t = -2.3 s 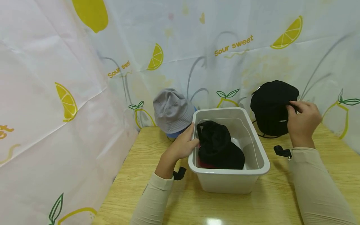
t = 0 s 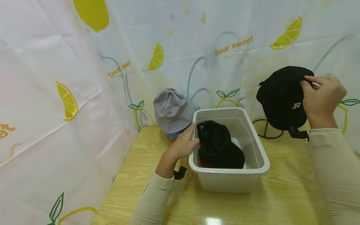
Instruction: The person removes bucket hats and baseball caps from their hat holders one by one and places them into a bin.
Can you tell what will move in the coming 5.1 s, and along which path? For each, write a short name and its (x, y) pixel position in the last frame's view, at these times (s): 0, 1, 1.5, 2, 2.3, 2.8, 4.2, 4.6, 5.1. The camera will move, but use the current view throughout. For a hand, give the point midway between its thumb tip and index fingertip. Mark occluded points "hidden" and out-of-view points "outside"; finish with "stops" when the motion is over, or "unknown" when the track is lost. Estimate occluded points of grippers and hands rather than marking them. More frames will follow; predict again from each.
black baseball cap with white R: (283, 97) (283, 92) (281, 87) (275, 85) (269, 84) (260, 85) (236, 99) (231, 104) (227, 112)
right hand: (304, 76) (307, 61) (305, 54) (299, 51) (293, 50) (284, 52) (254, 66) (249, 72) (241, 83)

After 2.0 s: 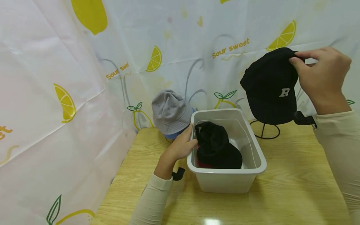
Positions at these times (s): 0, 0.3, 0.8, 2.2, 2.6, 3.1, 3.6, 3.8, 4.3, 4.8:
black baseball cap with white R: (271, 86) (265, 85) (257, 87) (233, 100) (229, 105) (224, 113) (223, 122) (222, 123) (221, 131) (221, 137)
right hand: (293, 53) (287, 52) (279, 54) (250, 68) (245, 74) (238, 85) (235, 94) (233, 97) (230, 105) (229, 112)

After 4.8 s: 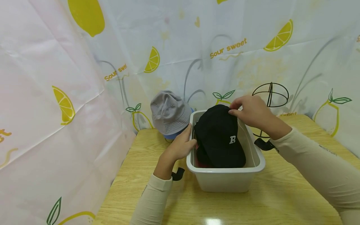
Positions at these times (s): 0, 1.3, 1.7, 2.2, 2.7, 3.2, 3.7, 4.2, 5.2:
black baseball cap with white R: (220, 136) (219, 142) (219, 143) (219, 144) (218, 145) (219, 145) stops
right hand: (227, 111) (222, 120) (216, 124) (213, 132) (212, 137) (211, 136) (212, 131) (216, 125) (235, 116)

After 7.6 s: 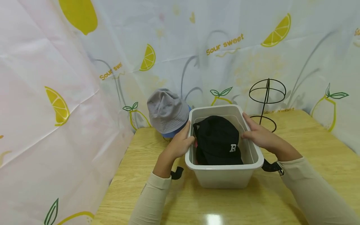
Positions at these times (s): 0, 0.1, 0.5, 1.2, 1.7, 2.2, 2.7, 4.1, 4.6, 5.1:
gray bucket hat: (168, 111) (168, 111) (168, 111) (168, 111) (168, 111) (172, 113) (172, 112) (169, 110) (168, 105) (169, 100)
left hand: (189, 127) (189, 127) (189, 127) (183, 117) (177, 109) (169, 97) (163, 92) (155, 89) (154, 82) (155, 75)

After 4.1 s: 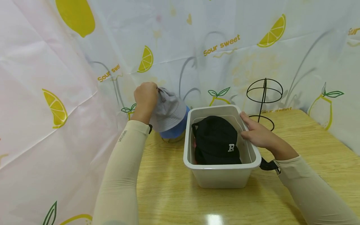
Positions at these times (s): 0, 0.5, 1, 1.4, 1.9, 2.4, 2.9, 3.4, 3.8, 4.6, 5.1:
gray bucket hat: (167, 111) (166, 105) (167, 100) (172, 97) (180, 94) (195, 96) (207, 100) (213, 105) (214, 115) (211, 125) (212, 127)
left hand: (153, 90) (151, 83) (153, 76) (157, 70) (165, 67) (178, 68) (189, 71) (196, 74) (199, 86) (204, 99) (207, 109)

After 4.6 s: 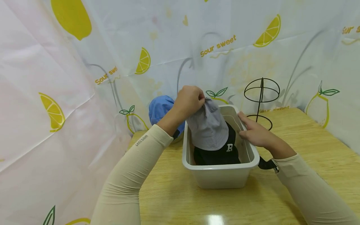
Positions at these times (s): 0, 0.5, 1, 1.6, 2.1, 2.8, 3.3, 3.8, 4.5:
gray bucket hat: (209, 126) (209, 127) (214, 128) (217, 135) (217, 138) stops
left hand: (201, 99) (205, 110) (214, 120) (217, 132) (222, 135) (224, 139) (224, 139) (221, 133) (200, 111)

